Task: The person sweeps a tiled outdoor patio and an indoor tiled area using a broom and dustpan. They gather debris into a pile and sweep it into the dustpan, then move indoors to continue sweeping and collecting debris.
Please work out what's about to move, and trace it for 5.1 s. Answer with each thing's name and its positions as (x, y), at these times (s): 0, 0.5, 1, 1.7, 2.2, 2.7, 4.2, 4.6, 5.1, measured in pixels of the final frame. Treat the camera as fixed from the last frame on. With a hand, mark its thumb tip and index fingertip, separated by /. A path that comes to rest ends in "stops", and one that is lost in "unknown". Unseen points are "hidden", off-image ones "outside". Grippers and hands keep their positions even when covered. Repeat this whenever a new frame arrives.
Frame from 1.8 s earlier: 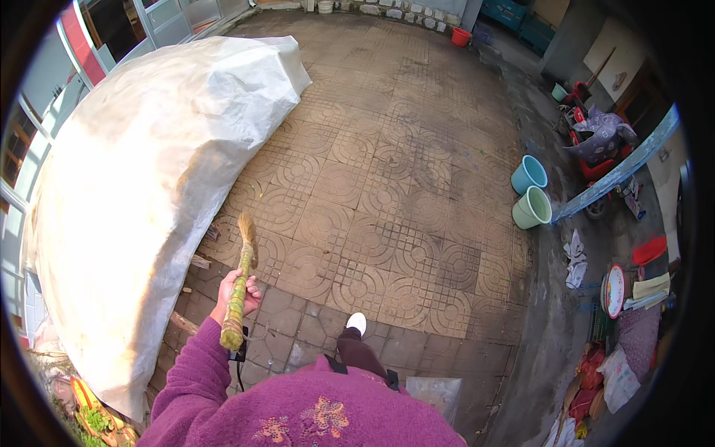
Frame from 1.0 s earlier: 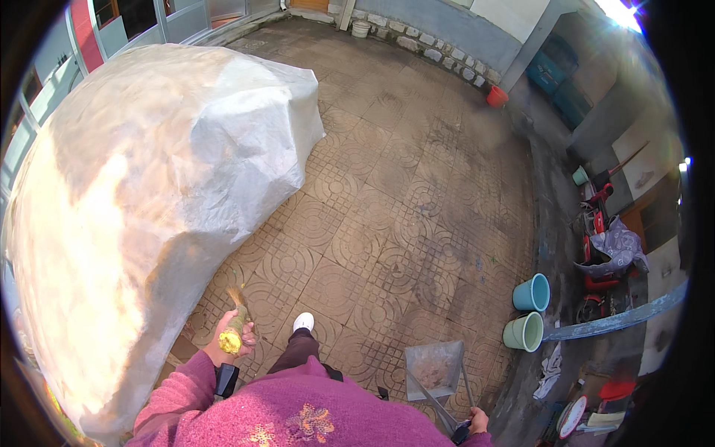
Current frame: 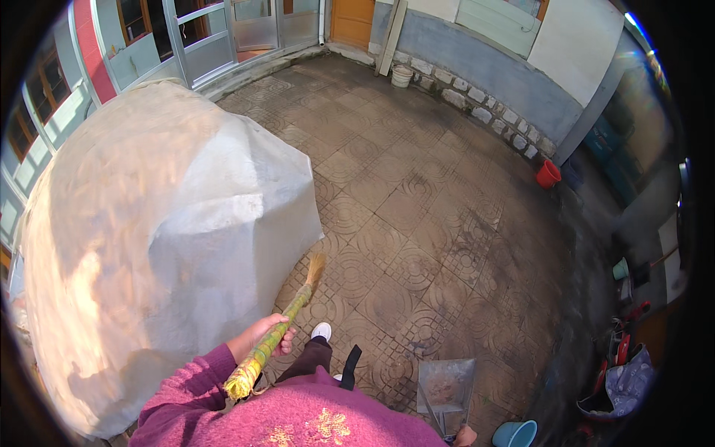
straw broom with green-yellow handle: (297, 304) (323, 200) (333, 129) (303, 91) (289, 72) (269, 42) (275, 52) (281, 54) (272, 59)
long-handled metal dustpan: (445, 389) (453, 330) (446, 229) (426, 133) (395, 106) (371, 88) (333, 61) (320, 60) (316, 60)
left hand: (286, 318)/(293, 332) (322, 207)/(326, 218) (331, 133)/(337, 140) (306, 91)/(310, 96) (292, 72)/(295, 75) (270, 44)/(274, 45) (271, 55)/(271, 57) (279, 56)/(276, 60) (272, 61)/(272, 63)
right hand: (463, 419)/(462, 422) (478, 329)/(479, 334) (467, 232)/(469, 237) (433, 130)/(436, 134) (388, 100)/(391, 103) (390, 79)/(392, 81) (353, 50)/(355, 51) (338, 44)/(340, 44) (332, 42)/(334, 42)

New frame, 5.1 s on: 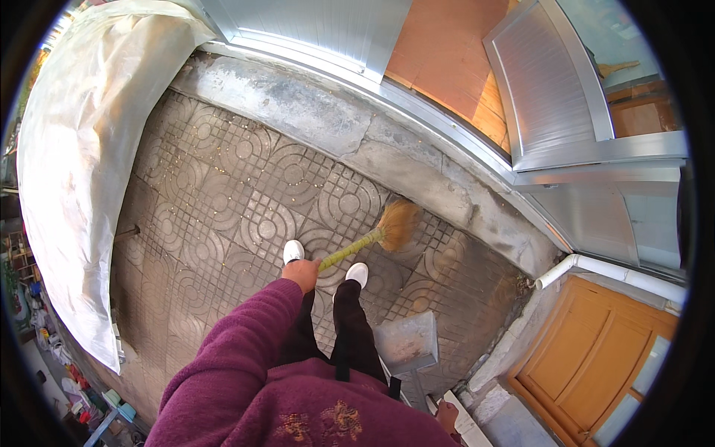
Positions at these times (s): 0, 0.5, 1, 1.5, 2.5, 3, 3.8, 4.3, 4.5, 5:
straw broom with green-yellow handle: (361, 244) (228, 218) (248, 236) (199, 215) (506, 234) (423, 196) (349, 175) (304, 173) (276, 162) (292, 145)
long-handled metal dustpan: (407, 346) (430, 314) (387, 301) (414, 306) (434, 325) (427, 325) (456, 279) (443, 280) (446, 272) (449, 254)
left hand: (315, 270)/(316, 264) (196, 270)/(195, 258) (212, 286)/(211, 275) (182, 278)/(179, 269) (476, 239)/(475, 231) (359, 265)/(354, 235) (310, 254)/(302, 231) (282, 248)/(273, 233) (271, 248)/(259, 234) (281, 209)/(272, 199)
right hand: (443, 401)/(438, 409) (470, 372)/(464, 379) (454, 352)/(452, 364) (456, 365)/(450, 375) (433, 384)/(424, 388) (444, 377)/(438, 386) (488, 334)/(480, 344) (494, 325)/(493, 337) (496, 315)/(494, 328) (505, 294)/(504, 308)

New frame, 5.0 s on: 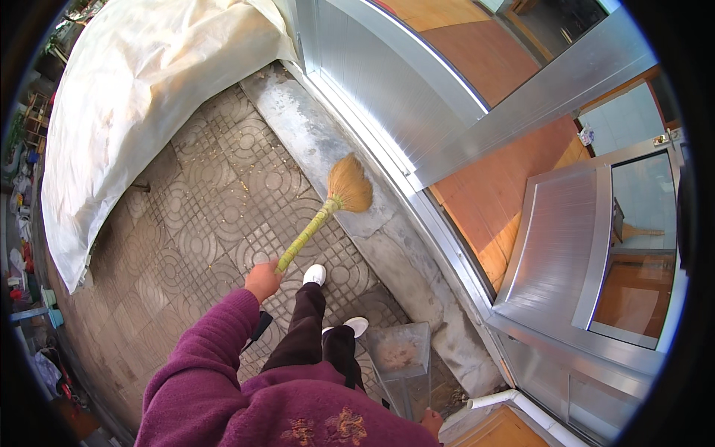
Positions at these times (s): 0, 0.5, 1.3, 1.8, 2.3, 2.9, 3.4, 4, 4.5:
straw broom with green-yellow handle: (315, 225) (294, 207) (245, 238) (254, 260) (331, 339) (280, 305) (226, 275) (336, 372) (255, 389)
long-handled metal dustpan: (400, 358) (387, 345) (382, 332) (380, 350) (366, 408) (348, 417) (323, 416) (287, 434) (280, 443)
left hand: (282, 274)/(278, 261) (269, 258)/(265, 247) (212, 282)/(212, 272) (207, 313)/(208, 296) (285, 359)/(288, 348) (235, 335)/(236, 321) (188, 316)/(189, 301) (294, 371)/(300, 363) (200, 392)/(208, 383)
right hand: (429, 408)/(423, 417) (430, 393)/(427, 404) (430, 382)/(426, 391) (414, 406)/(408, 412) outside outside outside outside outside

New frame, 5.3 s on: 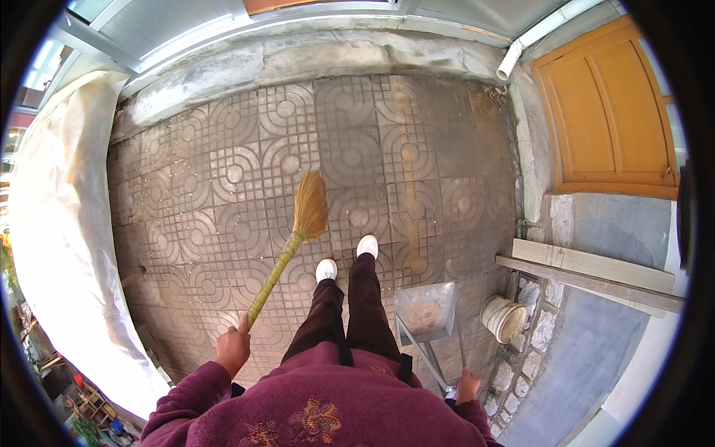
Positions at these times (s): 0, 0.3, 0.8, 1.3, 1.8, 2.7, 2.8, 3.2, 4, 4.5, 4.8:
straw broom with green-yellow handle: (285, 257) (302, 261) (359, 256) (407, 279) (411, 281) (363, 331) (367, 336) (319, 338) (433, 365) (425, 372) (434, 373)
long-handled metal dustpan: (426, 317) (416, 333) (424, 347) (419, 364) (413, 370) (394, 390) (392, 392) (385, 409) (384, 414) (373, 424) (382, 418)
left hand: (248, 339)/(244, 317) (259, 316)/(259, 299) (308, 323)/(306, 303) (364, 316)/(365, 300) (365, 329)/(364, 311) (301, 370)/(302, 354) (306, 371)/(309, 356) (276, 376)/(275, 364) (391, 379)/(398, 368) (376, 401)/(384, 388) (396, 389)/(402, 378)
right hand: (465, 369)/(460, 376) (460, 382)/(454, 389) (446, 395)/(441, 399) (429, 410)/(423, 412) (423, 409)/(419, 412) (403, 428)/(398, 432) (401, 430)/(397, 434) (395, 446)/outside outside outside outside

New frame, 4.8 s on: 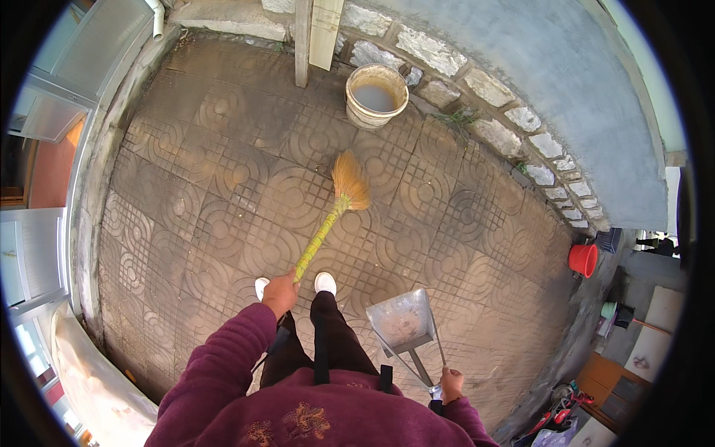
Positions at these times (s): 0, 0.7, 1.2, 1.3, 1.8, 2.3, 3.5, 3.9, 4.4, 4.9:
straw broom with green-yellow handle: (327, 226) (317, 231) (308, 215) (306, 214) (299, 234) (237, 291) (183, 339) (153, 349) (161, 297) (157, 298)
long-handled metal dustpan: (402, 325) (399, 308) (398, 320) (398, 319) (396, 302) (393, 298) (345, 294) (323, 283) (305, 267) (286, 225)
left hand: (296, 286)/(292, 269) (290, 299)/(284, 283) (289, 285)/(281, 269) (290, 277)/(282, 262) (289, 304)/(281, 290) (248, 355)/(239, 344) (196, 383)/(192, 376) (166, 385)/(166, 382) (179, 352)/(175, 343) (176, 348)/(174, 342)
right hand: (444, 366)/(441, 374) (445, 354)/(440, 361) (442, 358)/(439, 365) (445, 357)/(441, 365) (447, 338)/(443, 347) (446, 334)/(444, 341) (417, 311)/(419, 321) (401, 298)/(404, 307) (369, 266)/(375, 278) (350, 222)/(358, 233)

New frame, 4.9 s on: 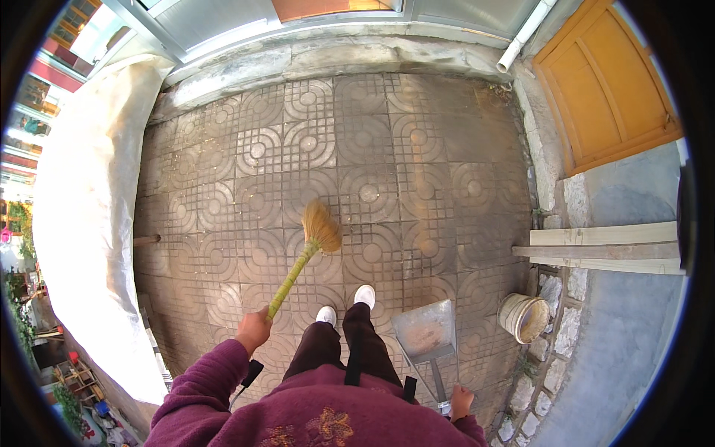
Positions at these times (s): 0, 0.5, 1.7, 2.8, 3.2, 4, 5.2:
straw broom with green-yellow handle: (299, 264) (340, 239) (193, 204) (196, 157) (247, 130) (188, 175) (197, 117)
long-handled metal dustpan: (426, 334) (431, 320) (407, 262) (390, 169) (383, 147) (306, 95) (251, 47)
left hand: (271, 321)/(269, 307) (300, 281)/(300, 270) (177, 253)/(177, 245) (183, 196)/(183, 194) (217, 174)/(220, 168) (189, 221)/(188, 225) (213, 101)/(214, 109)
right hand: (457, 385)/(453, 393) (467, 373)/(463, 381) (475, 304)/(473, 315) (452, 180)/(456, 192) (440, 150)/(445, 163) (348, 59)/(357, 64) (264, 7)/(266, 8)

